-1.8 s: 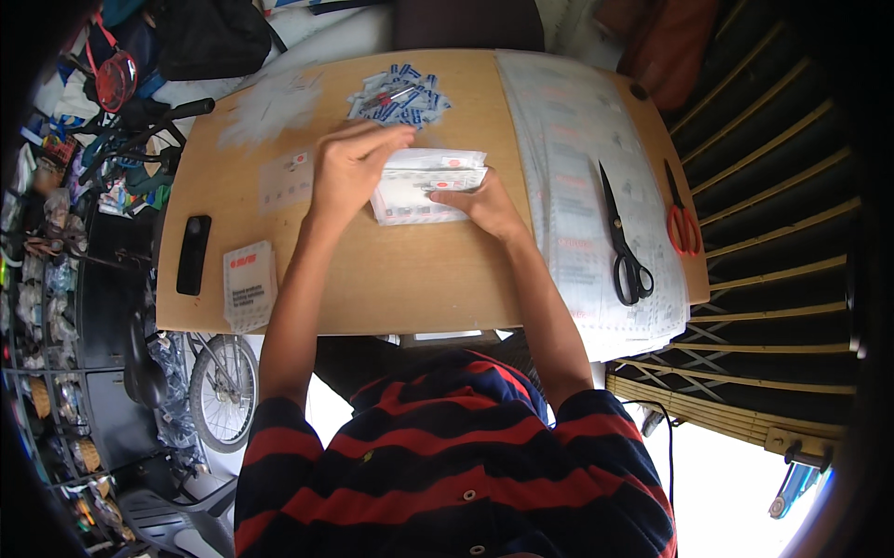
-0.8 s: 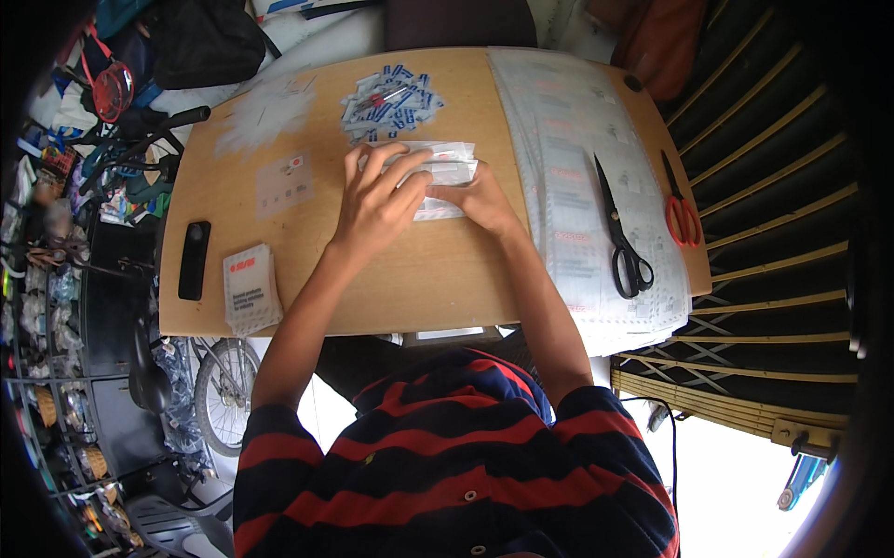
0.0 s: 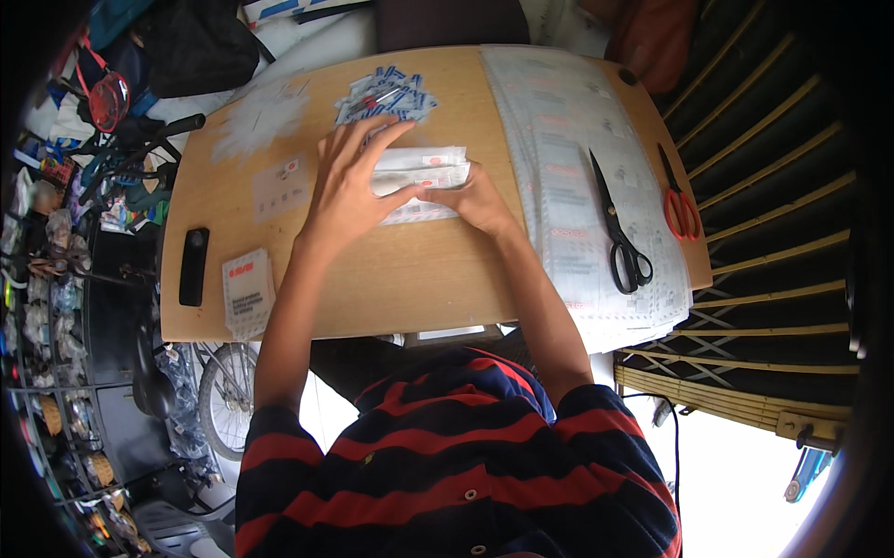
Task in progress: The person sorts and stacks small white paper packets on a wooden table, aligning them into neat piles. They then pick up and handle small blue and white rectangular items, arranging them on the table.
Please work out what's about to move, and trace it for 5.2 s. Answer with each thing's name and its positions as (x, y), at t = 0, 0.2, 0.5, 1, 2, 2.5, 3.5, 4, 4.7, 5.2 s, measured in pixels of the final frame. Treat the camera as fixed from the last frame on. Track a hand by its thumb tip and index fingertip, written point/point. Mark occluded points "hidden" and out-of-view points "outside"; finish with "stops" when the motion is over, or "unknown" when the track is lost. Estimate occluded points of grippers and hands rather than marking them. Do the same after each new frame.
stack of white printed packets: (419, 181) (414, 188) (412, 179) (431, 167) (427, 177) (423, 186) (418, 157) (419, 204) (419, 201) (424, 198)
left hand: (412, 178)/(412, 146) (385, 201)/(391, 155) (404, 189)/(397, 162) (400, 204)/(385, 173) (418, 194)/(407, 171) (418, 200)/(411, 180) (406, 186)/(375, 156) (408, 204)/(420, 157) (414, 213)/(408, 197) (418, 222)/(411, 200)
right hand: (421, 197)/(420, 170) (428, 199)/(420, 171) (445, 171)/(437, 122) (438, 178)/(443, 158) (429, 191)/(436, 167) (425, 192)/(432, 170) (437, 176)/(440, 154) (441, 200)/(439, 175) (436, 200)/(438, 176) (434, 212)/(438, 187)

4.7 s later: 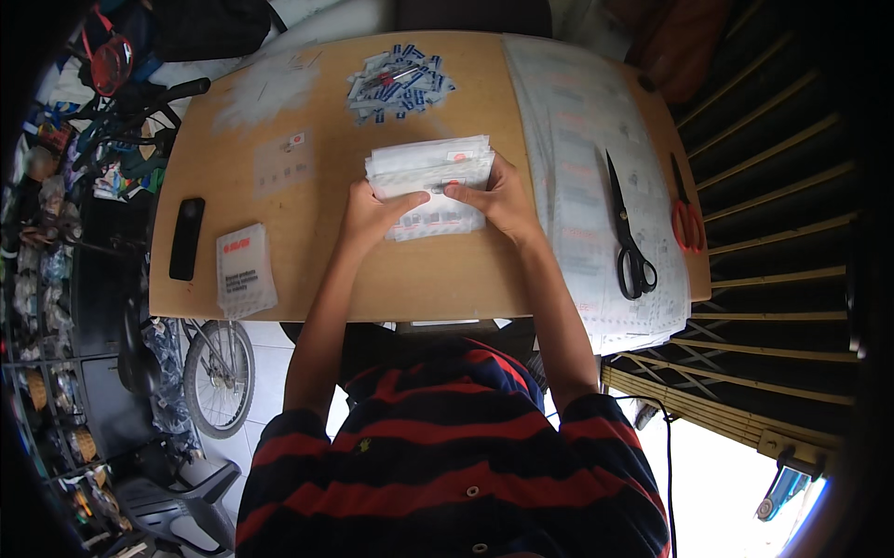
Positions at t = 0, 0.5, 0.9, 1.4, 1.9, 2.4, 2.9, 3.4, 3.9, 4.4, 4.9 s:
stack of white printed packets: (430, 186) (435, 183) (424, 179) (410, 191) (450, 338) (468, 381) (469, 383) (466, 378) (464, 376) (461, 374) (407, 334)
left hand: (424, 198)/(418, 181) (427, 207)/(420, 184) (414, 194)/(384, 146) (416, 202)/(407, 177) (438, 345)/(426, 316) (435, 374)/(438, 339) (450, 375)/(453, 349) (450, 371)/(443, 330) (439, 356)/(429, 328) (446, 357)/(430, 320) (389, 353)/(386, 311)
right hand: (449, 186)/(452, 161) (445, 198)/(451, 173) (455, 191)/(448, 158) (435, 196)/(428, 155) (460, 332)/(464, 303) (473, 385)/(475, 352) (478, 393)/(472, 356) (475, 385)/(471, 351) (521, 323)/(475, 335) (490, 402)/(474, 348) (461, 359)/(436, 316)

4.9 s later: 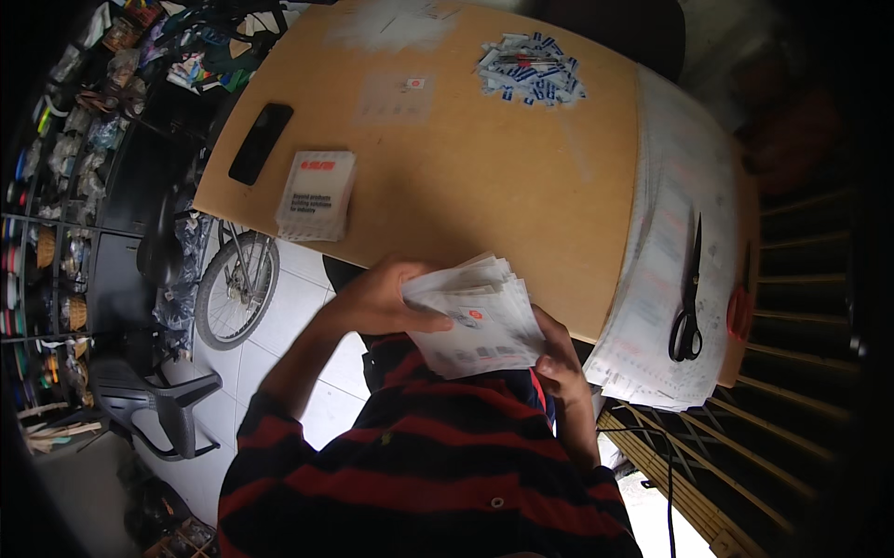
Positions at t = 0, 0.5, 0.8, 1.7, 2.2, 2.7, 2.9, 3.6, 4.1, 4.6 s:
stack of white printed packets: (475, 317) (511, 265) (545, 287) (553, 278) (563, 221) (539, 229) (541, 226) (423, 208) (429, 216) (429, 216)
single translucent printed packet: (395, 96) (394, 99) (427, 146) (537, 286) hidden hidden hidden hidden hidden hidden
left hand: (451, 330)/(460, 286) (433, 121)/(428, 96) (454, 172)/(454, 160) (503, 232)/(503, 200) (518, 291)/(523, 188) (517, 237)/(506, 208) (519, 240)/(508, 212) (410, 235)/(384, 181) (497, 91)/(498, 72) (526, 60)/(521, 56)
right hand: (521, 360)/(507, 309) (529, 280)/(528, 255) (561, 298)/(561, 277) (553, 293)/(558, 272) (562, 240)/(572, 218) (544, 249)/(557, 226) (544, 248)/(556, 227) (440, 223)/(473, 194) (542, 180)/(566, 158) (567, 155)/(585, 141)

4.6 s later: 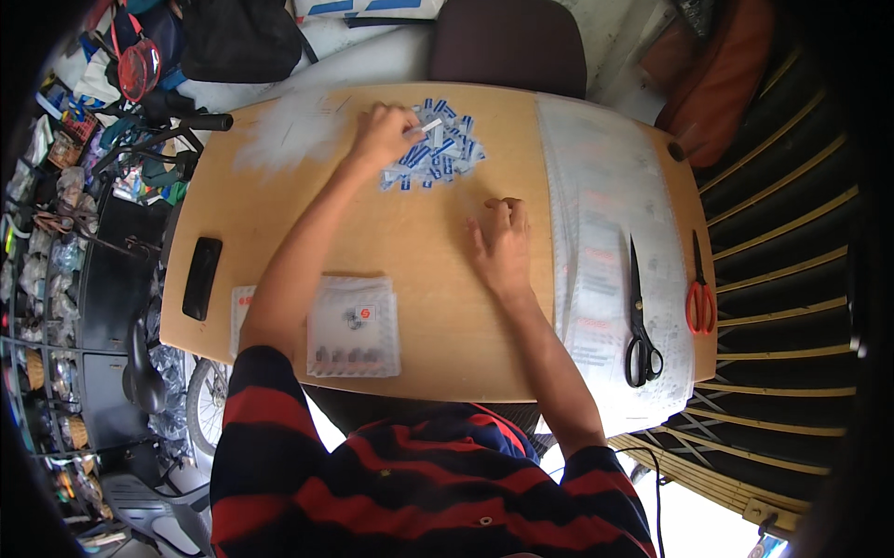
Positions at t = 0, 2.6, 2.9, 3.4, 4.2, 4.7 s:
red thread snips: (422, 128) (287, 172) stops
bunch of blue and white labels: hidden (492, 194) (495, 209) (480, 229) (489, 198) (497, 201)
blue and white label: hidden hidden hidden (421, 205) (466, 228) hidden
left hand: (417, 135)/(412, 131) (470, 197)/(487, 182) (477, 210)/(485, 204) (432, 190)/(435, 168) (475, 204)/(476, 196) (465, 194)/(465, 180)
right hand: (474, 225)/(489, 205) (500, 211)/(501, 196) (502, 215)/(503, 201) (497, 236)/(495, 219) (478, 210)/(475, 214) (492, 219)/(492, 218)

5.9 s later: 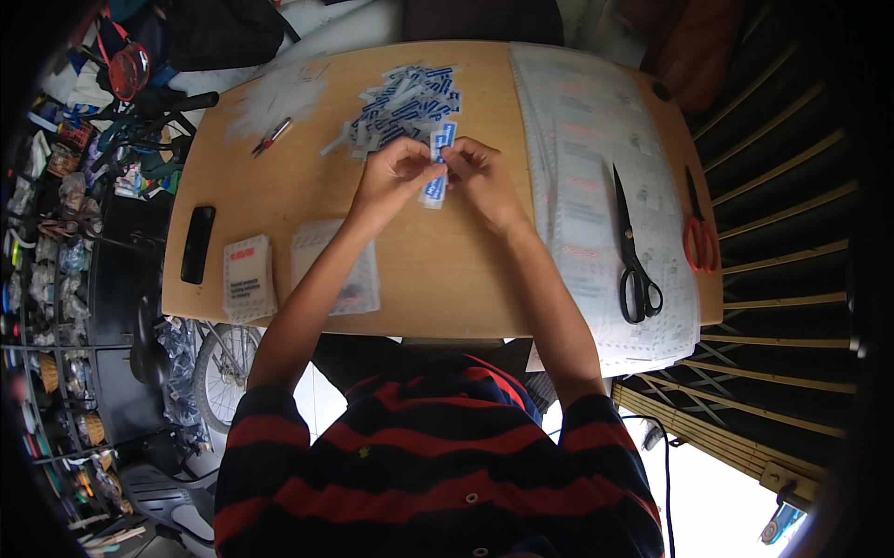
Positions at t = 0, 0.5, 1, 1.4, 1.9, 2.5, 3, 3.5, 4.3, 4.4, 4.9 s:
bunch of blue and white labels: (440, 163) (447, 161) (444, 188) (440, 190) (443, 188) (441, 207) (429, 184) (446, 163) (438, 127) (449, 133) (488, 138)
left hand: (441, 167)/(435, 158) (442, 156)/(435, 150) (427, 154)/(431, 131) (454, 225)/(451, 138) (450, 210)/(452, 150) (417, 196)/(418, 180) (418, 179)/(421, 171) (441, 159)/(446, 152) (442, 130)/(440, 128) (447, 129)/(445, 129) (413, 151)/(394, 134)
right hand: (444, 149)/(439, 159) (450, 141)/(440, 152) (437, 163)/(430, 182) (438, 157)/(424, 181) (439, 160)/(428, 178) (427, 184)/(429, 209) (429, 190)/(431, 200) (454, 172)/(467, 177) (454, 152)/(458, 146) (454, 145)/(454, 143) (476, 148)/(482, 138)

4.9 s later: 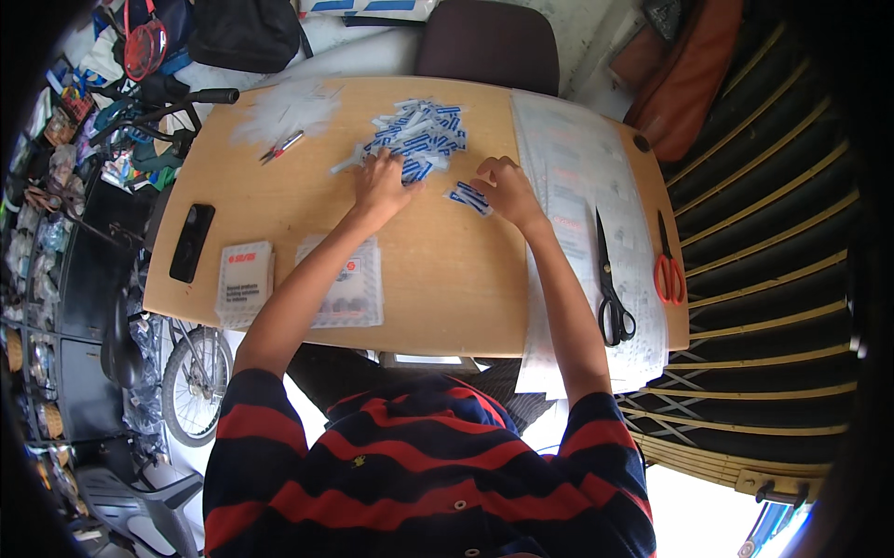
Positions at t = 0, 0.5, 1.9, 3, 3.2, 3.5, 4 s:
bunch of blue and white labels: (486, 176) (460, 187) (437, 209) (445, 192) (448, 195) (472, 186) hidden
left hand: (416, 180)/(399, 162) (407, 181)/(403, 161) (437, 235)/(433, 199) (446, 223)/(437, 205) (446, 222)/(441, 200) (400, 185)/(398, 166) (428, 176)/(437, 147)
right hand: (475, 183)/(480, 175) (447, 191)/(450, 186) (443, 188)/(428, 183) (453, 187)/(437, 189) (453, 189)/(441, 191) (472, 200)/(479, 196) (470, 205)/(474, 183)

